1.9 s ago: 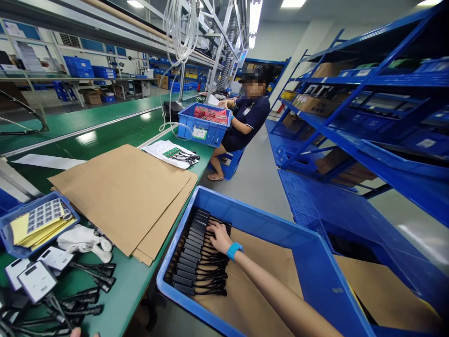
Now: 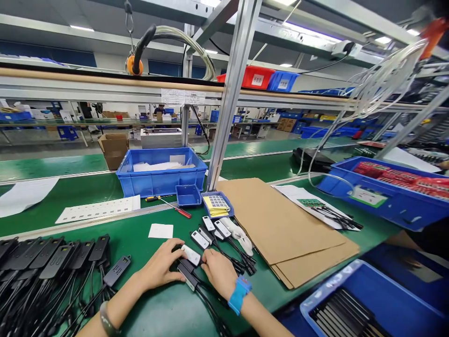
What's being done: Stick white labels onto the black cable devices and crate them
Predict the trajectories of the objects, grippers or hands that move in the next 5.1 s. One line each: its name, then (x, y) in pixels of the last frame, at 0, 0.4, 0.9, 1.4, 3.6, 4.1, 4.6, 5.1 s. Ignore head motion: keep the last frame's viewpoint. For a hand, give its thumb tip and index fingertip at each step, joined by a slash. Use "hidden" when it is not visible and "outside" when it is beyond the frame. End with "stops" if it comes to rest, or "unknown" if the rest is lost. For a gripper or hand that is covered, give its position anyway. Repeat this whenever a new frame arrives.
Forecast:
bunch of labelled black cable devices: (189, 268) (193, 271) (193, 272) (193, 272) (326, 307) outside hidden hidden
left hand: (188, 282)/(189, 261) (192, 292)/(199, 253) (193, 300)/(195, 247) (193, 306)/(196, 247) unknown
right hand: (207, 266)/(203, 262) (214, 258)/(211, 257) (221, 257)/(219, 259) (229, 266)/(224, 271) (328, 335)/(356, 275) outside outside (226, 246)/(226, 246)

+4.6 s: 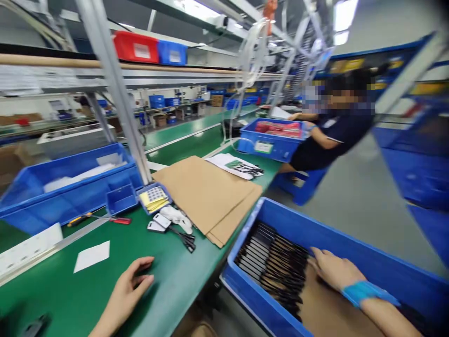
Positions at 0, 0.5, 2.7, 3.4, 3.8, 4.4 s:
pair of labelled black cable devices: (159, 224) (156, 233) hidden hidden hidden hidden
white label strip: (25, 253) (25, 253) (25, 253) outside outside outside
left hand: (153, 275)/(152, 262) (142, 281)/(146, 267) outside outside outside (3, 336)/(15, 318)
right hand: (303, 250)/(301, 249) (166, 244)/(166, 244) (154, 253)/(153, 246) (35, 276)/(32, 262) (27, 265)/(29, 266) outside

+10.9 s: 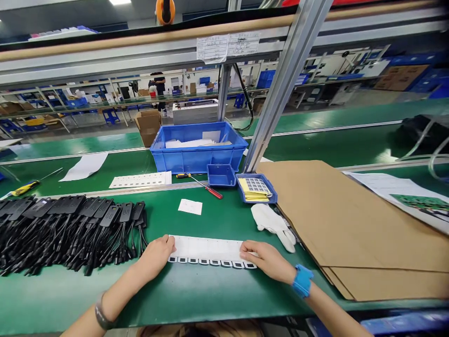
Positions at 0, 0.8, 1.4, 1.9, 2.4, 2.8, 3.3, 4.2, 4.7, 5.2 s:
white label strip: (210, 252) (218, 249) (215, 243) (206, 223) (195, 208) stops
black cable device: (139, 213) (139, 213) (139, 213) (139, 213) (131, 214) (125, 215) (177, 218) (193, 232) stops
white label: hidden hidden hidden hidden (263, 205) (234, 206) (197, 210) (195, 233) stops
left hand: (173, 245)/(172, 251) (196, 240)/(192, 245) (185, 236)/(182, 237) (171, 222)/(166, 206) (158, 209)/(151, 195) (133, 219)/(132, 210) (182, 221)/(182, 220) (194, 238)/(196, 225) (195, 239)/(196, 225) (193, 235)/(196, 227)
right hand: (241, 252)/(246, 260) (247, 247)/(249, 252) (253, 238)/(254, 238) (261, 214)/(258, 215) (273, 208)/(272, 209) (241, 206)/(242, 206) (203, 201)/(206, 205) (193, 218)/(198, 221) (195, 219)/(199, 223) (194, 223)/(196, 216)

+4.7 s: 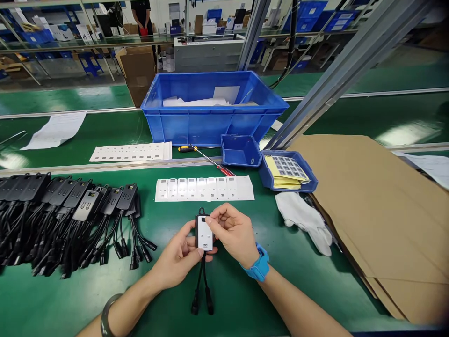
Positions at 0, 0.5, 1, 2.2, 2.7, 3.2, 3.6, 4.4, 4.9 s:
white label strip: (204, 189) (204, 189) (204, 189) (192, 188) stops
black cable device: (204, 233) (203, 233) (192, 226) (280, 215) stops
black cable device: (126, 198) (126, 198) (126, 198) (126, 198) (122, 202) (178, 220) (197, 230) (199, 233) (199, 233)
white label: (205, 233) (203, 233) (192, 225) (280, 214) stops
white label: hidden hidden hidden hidden (207, 196) (201, 223) (200, 230) stops
left hand: (207, 247)/(206, 222) (203, 241)/(205, 223) (192, 224)/(193, 215) (183, 219)/(178, 199) (133, 208)/(136, 193) (190, 230)/(188, 216) (208, 251)/(198, 219) (204, 248)/(198, 216) (203, 246)/(198, 218)
right hand: (206, 218)/(212, 221) (203, 220)/(205, 209) (195, 230)/(190, 204) (235, 174)/(234, 177) (218, 193)/(217, 190) (207, 207)/(206, 209) (202, 215)/(200, 213) (203, 219)/(200, 219) (202, 218)/(201, 207)

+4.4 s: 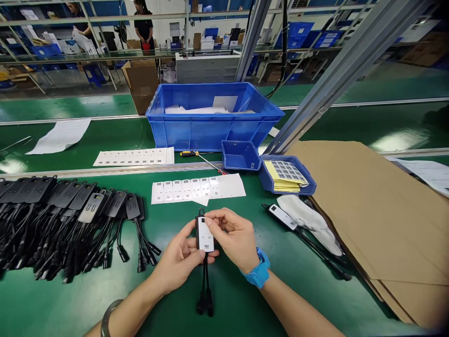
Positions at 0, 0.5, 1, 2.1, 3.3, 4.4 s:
white label strip: (198, 189) (198, 189) (198, 189) (188, 194) (195, 189) (195, 189)
black cable device: (204, 234) (204, 234) (194, 228) (271, 221) stops
black cable device: (133, 207) (133, 207) (133, 207) (133, 207) (182, 222) (199, 229)
white label: (206, 234) (205, 234) (194, 228) (271, 221) stops
white label: hidden hidden hidden hidden (204, 220) (199, 229)
left hand: (210, 248)/(202, 218) (209, 246)/(202, 220) (194, 226)/(196, 216) (184, 221)/(178, 203) (196, 234)/(188, 217) (205, 243)/(202, 219)
right hand: (208, 220)/(204, 220) (206, 219)/(205, 208) (196, 229)/(192, 204) (213, 182)/(210, 180) (208, 207)/(207, 209) (200, 217)/(197, 215)

